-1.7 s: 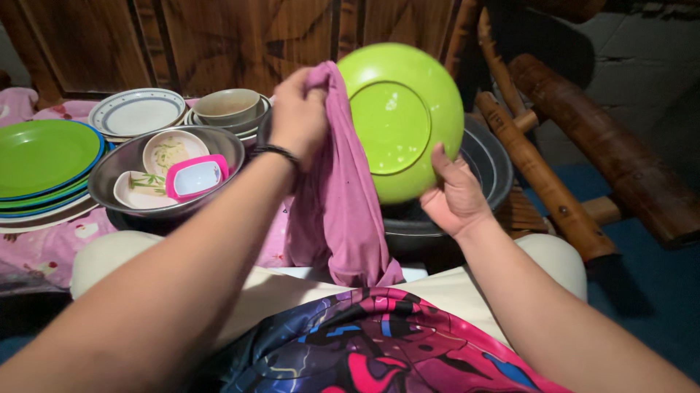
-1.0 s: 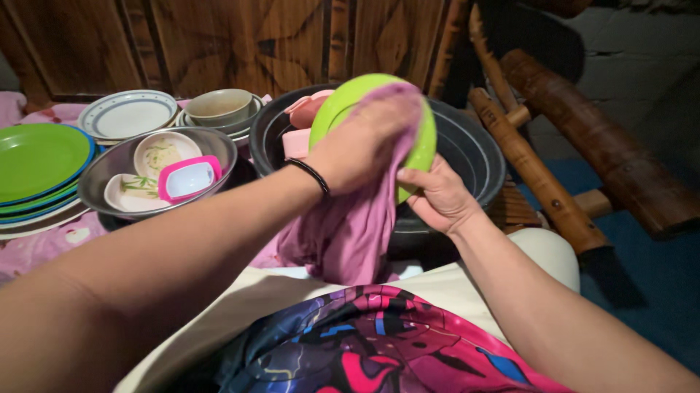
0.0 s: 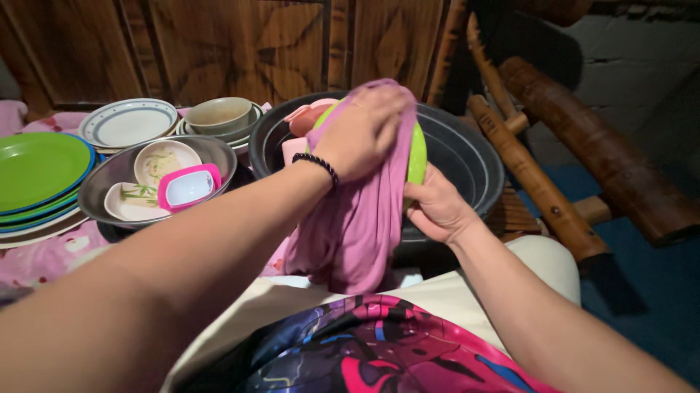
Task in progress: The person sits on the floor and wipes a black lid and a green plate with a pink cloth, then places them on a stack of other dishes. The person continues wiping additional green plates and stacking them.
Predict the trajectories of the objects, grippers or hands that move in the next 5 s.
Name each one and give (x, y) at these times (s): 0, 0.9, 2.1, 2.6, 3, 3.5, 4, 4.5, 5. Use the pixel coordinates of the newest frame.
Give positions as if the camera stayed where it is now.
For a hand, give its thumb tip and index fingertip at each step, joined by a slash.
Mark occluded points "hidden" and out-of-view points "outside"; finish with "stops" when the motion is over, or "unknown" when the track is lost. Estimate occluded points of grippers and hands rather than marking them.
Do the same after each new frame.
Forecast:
lime green plate with flower print: (377, 147) (386, 143) (385, 142) (390, 146) (393, 146) (391, 145) (382, 150) (374, 140) (382, 146)
pink cloth: (352, 202) (354, 226) (354, 231) (354, 221) (345, 218) (354, 225) (361, 214) stops
left hand: (397, 122)/(409, 97) (394, 185)/(401, 140) (399, 169)/(403, 132) (382, 125)/(393, 92) (336, 141)/(348, 96) (409, 179)/(434, 144) (399, 130)/(402, 103) (403, 152)/(428, 123) (380, 126)/(395, 104)
right hand: (395, 185)/(386, 156) (422, 152)/(411, 134) (414, 155)/(403, 137) (412, 161)/(400, 140) (419, 160)/(408, 141) (437, 141)/(409, 133) (412, 160)/(398, 144) (411, 155)/(393, 140) (400, 167)/(383, 150)

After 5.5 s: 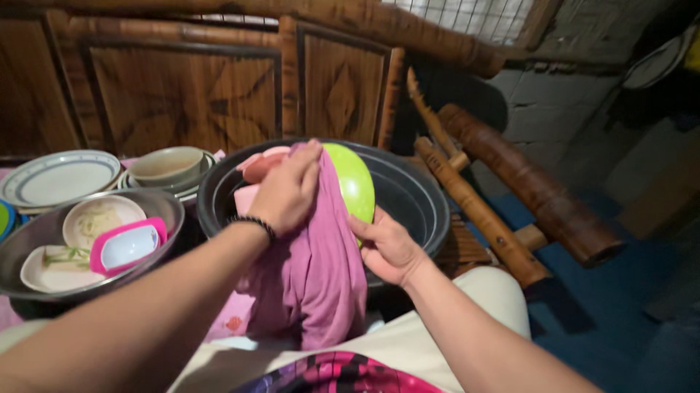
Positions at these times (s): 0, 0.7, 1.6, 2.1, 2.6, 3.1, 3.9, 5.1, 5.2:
lime green plate with flower print: (341, 191) (342, 195) (344, 194) (357, 185) (364, 179) (335, 191) (328, 194) (336, 194) (345, 195)
pink cloth: (312, 257) (314, 256) (313, 253) (321, 266) (325, 281) (306, 264) (320, 260) (321, 255) (317, 260)
left hand: (325, 170)/(330, 149) (337, 179)/(346, 156) (319, 160)/(324, 140) (343, 225)/(311, 179) (337, 200)/(355, 176) (282, 163)/(272, 160) (357, 209)/(366, 168) (332, 192)/(329, 153) (319, 191)/(307, 154)
right hand: (350, 217)/(337, 200) (349, 222)/(336, 200) (352, 225)/(340, 202) (394, 194)/(383, 179) (393, 191)/(372, 183) (390, 184)/(355, 181) (386, 183)/(348, 182) (388, 182)/(345, 180) (392, 181)/(350, 179)

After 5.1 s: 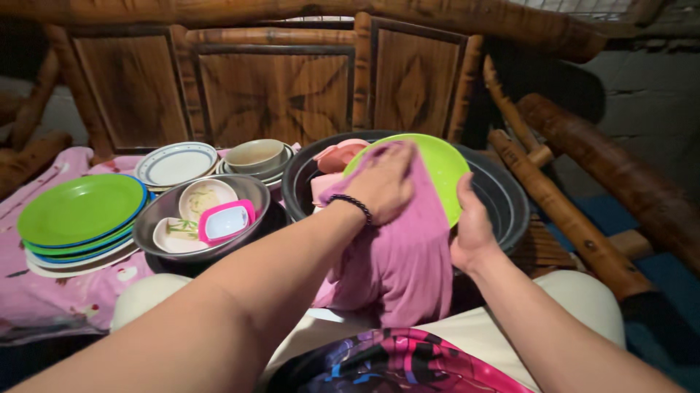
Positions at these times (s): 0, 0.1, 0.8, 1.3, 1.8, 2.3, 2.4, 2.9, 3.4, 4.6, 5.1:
lime green plate with flower print: (413, 181) (422, 183) (411, 178) (417, 182) (408, 182) (422, 184) (413, 184) (404, 179) (400, 182) (397, 179) (394, 180)
pink cloth: (394, 240) (389, 244) (410, 241) (404, 269) (400, 242) (398, 271) (410, 280) (404, 241) (405, 242) (406, 243) (400, 246)
left hand: (408, 180)/(406, 143) (395, 179)/(384, 143) (418, 185)/(429, 149) (410, 234)/(412, 224) (407, 173)/(411, 142) (402, 230)/(403, 223) (425, 235)/(430, 229) (416, 174)/(423, 135) (424, 182)/(424, 139) (417, 178)/(425, 140) (433, 189)/(436, 140)
right hand: (468, 171)/(422, 168) (473, 170)/(427, 167) (470, 175)/(430, 173) (475, 171)/(432, 168) (466, 172)/(421, 170) (482, 170)/(439, 163) (479, 172)/(437, 169) (471, 174)/(420, 170) (466, 170)/(414, 168) stops

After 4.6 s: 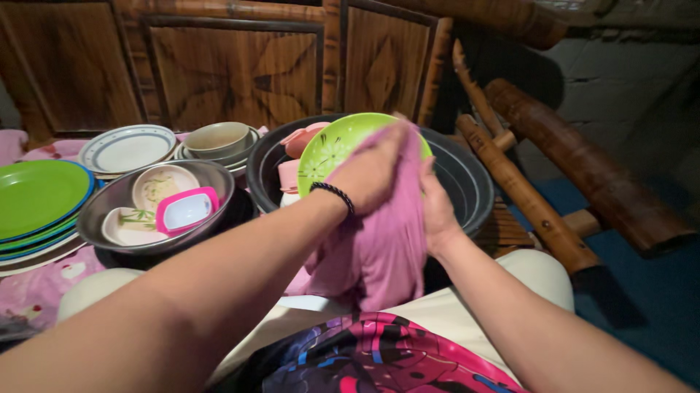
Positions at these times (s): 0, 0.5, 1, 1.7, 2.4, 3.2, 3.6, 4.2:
lime green plate with flower print: (363, 164) (360, 165) (385, 165) (382, 169) (377, 172) (373, 153) (368, 156) (376, 168)
pink cloth: (374, 229) (367, 233) (357, 246) (361, 251) (359, 246) (341, 225) (351, 228) (353, 225)
left hand: (384, 163)/(392, 124) (400, 174)/(403, 124) (359, 195)/(348, 180) (368, 221)/(365, 198) (378, 218)/(358, 180) (311, 125)/(311, 117) (406, 177)/(418, 155) (366, 143)/(354, 115)
right hand: (431, 156)/(382, 155) (426, 156)/(381, 153) (441, 155)/(403, 148) (441, 155)/(396, 149) (436, 153)/(395, 146) (421, 166)/(409, 146) (397, 195)/(390, 168) (386, 202)/(380, 180)

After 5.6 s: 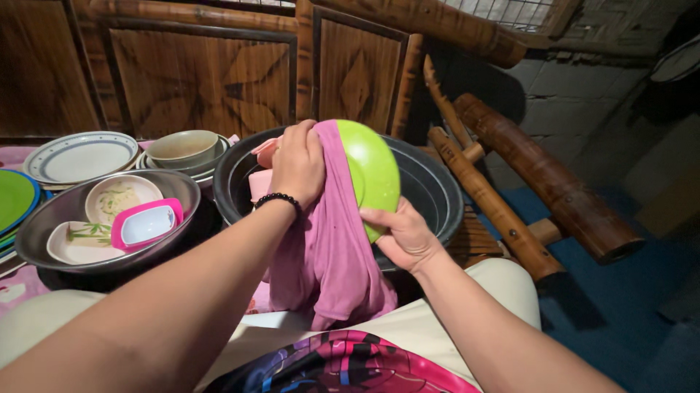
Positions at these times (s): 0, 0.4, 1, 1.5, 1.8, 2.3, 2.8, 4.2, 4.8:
lime green plate with flower print: (355, 178) (380, 170) (356, 176) (347, 171) (359, 180) (364, 177) (368, 176) (346, 179) (360, 176)
pink cloth: (328, 235) (327, 256) (340, 246) (332, 250) (335, 245) (328, 259) (332, 271) (330, 258) (326, 262)
left hand: (312, 132)/(312, 123) (330, 184)/(339, 176) (379, 164)/(377, 148) (381, 178)/(377, 172) (349, 151)/(346, 149) (313, 175)/(310, 183) (360, 202)/(355, 203) (351, 172)/(363, 161) (314, 197)/(327, 182)
right hand: (366, 211)/(358, 188) (398, 186)/(396, 165) (389, 178)/(370, 167) (387, 179)/(370, 168) (386, 183)/(361, 173) (401, 176)/(381, 166) (397, 174)/(377, 165) (378, 185)/(363, 169) (397, 181)/(381, 164)

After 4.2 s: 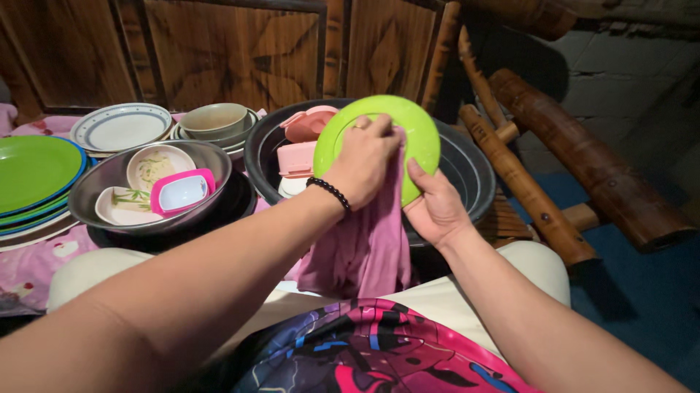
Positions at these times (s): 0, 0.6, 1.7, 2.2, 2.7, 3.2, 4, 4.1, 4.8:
lime green plate with flower print: (377, 152) (392, 150) (369, 151) (384, 152) (390, 154) (380, 126) (411, 146) (405, 145) (320, 163)
pink cloth: (361, 229) (356, 234) (357, 226) (363, 213) (363, 235) (347, 217) (351, 249) stops
left hand: (383, 146)/(396, 134) (344, 170)/(357, 155) (402, 132)/(406, 107) (380, 112)/(383, 97) (386, 203)/(391, 148) (323, 119)/(315, 113) (355, 168)/(339, 167) (339, 140)/(337, 163) (261, 162)/(283, 166)
right hand: (410, 159)/(395, 143) (430, 155)/(413, 138) (390, 183)/(382, 155) (402, 172)/(387, 152) (434, 157)/(430, 138) (421, 149)/(421, 135) (464, 157)/(447, 145) (464, 152)/(432, 140) (386, 150)/(365, 154)

